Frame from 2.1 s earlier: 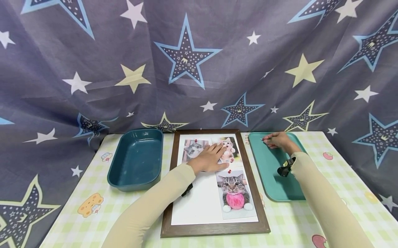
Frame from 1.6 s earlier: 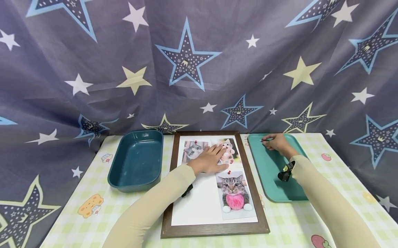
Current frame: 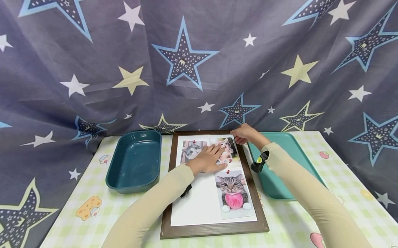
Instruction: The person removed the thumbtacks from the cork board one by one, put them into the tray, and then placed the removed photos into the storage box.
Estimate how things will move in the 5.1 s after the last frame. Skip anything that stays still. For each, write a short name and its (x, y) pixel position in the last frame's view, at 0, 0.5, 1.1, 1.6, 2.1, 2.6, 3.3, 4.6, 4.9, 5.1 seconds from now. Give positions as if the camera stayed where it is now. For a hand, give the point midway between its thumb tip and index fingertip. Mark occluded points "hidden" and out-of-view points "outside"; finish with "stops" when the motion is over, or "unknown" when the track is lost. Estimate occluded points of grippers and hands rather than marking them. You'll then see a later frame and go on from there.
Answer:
right hand: (227, 134) (225, 136) (225, 137) (226, 135) (227, 135) (229, 136) (228, 142) stops

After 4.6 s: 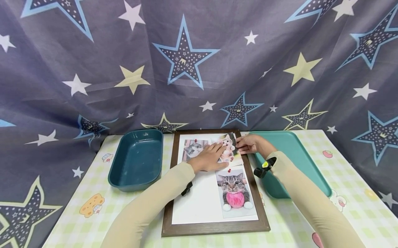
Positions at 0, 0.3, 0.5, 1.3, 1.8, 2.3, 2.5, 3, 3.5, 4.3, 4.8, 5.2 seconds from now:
pale kitten photo: (229, 149) (229, 148) (229, 148) (226, 147) (225, 144) (224, 140) (223, 141) (221, 140) (219, 140) (209, 138) (195, 138) (184, 137)
left hand: (222, 153) (222, 152) (221, 150) (190, 135) (157, 130) (121, 133) (115, 137) (114, 147) (121, 145) stops
right hand: (230, 144) (231, 143) (231, 143) (231, 141) (230, 138) (230, 136) (228, 136) (227, 134) (226, 134) (214, 130) (200, 129) (190, 129)

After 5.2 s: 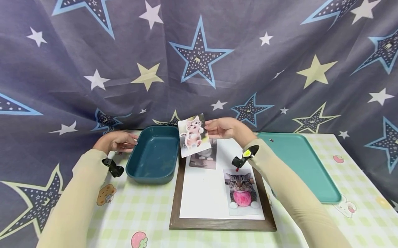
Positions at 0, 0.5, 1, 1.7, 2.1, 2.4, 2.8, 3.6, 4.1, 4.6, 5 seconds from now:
pale kitten photo: (194, 134) (186, 136) (179, 137) (171, 143) (170, 144) (169, 147) (169, 148) (169, 150) (166, 151) (164, 153) (162, 154)
right hand: (200, 126) (190, 127) (184, 129) (175, 134) (173, 136) (173, 138) (173, 137) (172, 137) (171, 139) (171, 139) (168, 136)

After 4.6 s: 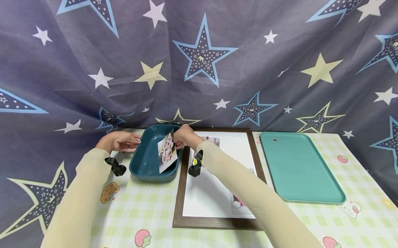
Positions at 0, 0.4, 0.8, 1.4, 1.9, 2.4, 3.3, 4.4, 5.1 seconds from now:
pale kitten photo: (167, 152) (165, 152) (164, 153) (165, 153) (158, 157) stops
left hand: (137, 140) (137, 140) (137, 140) (137, 140) (138, 140) (138, 140) (138, 140) (142, 134) (181, 123)

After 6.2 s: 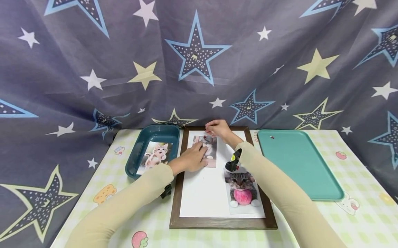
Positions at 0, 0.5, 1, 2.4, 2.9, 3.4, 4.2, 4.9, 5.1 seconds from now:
right hand: (201, 127) (200, 132) (199, 137) stops

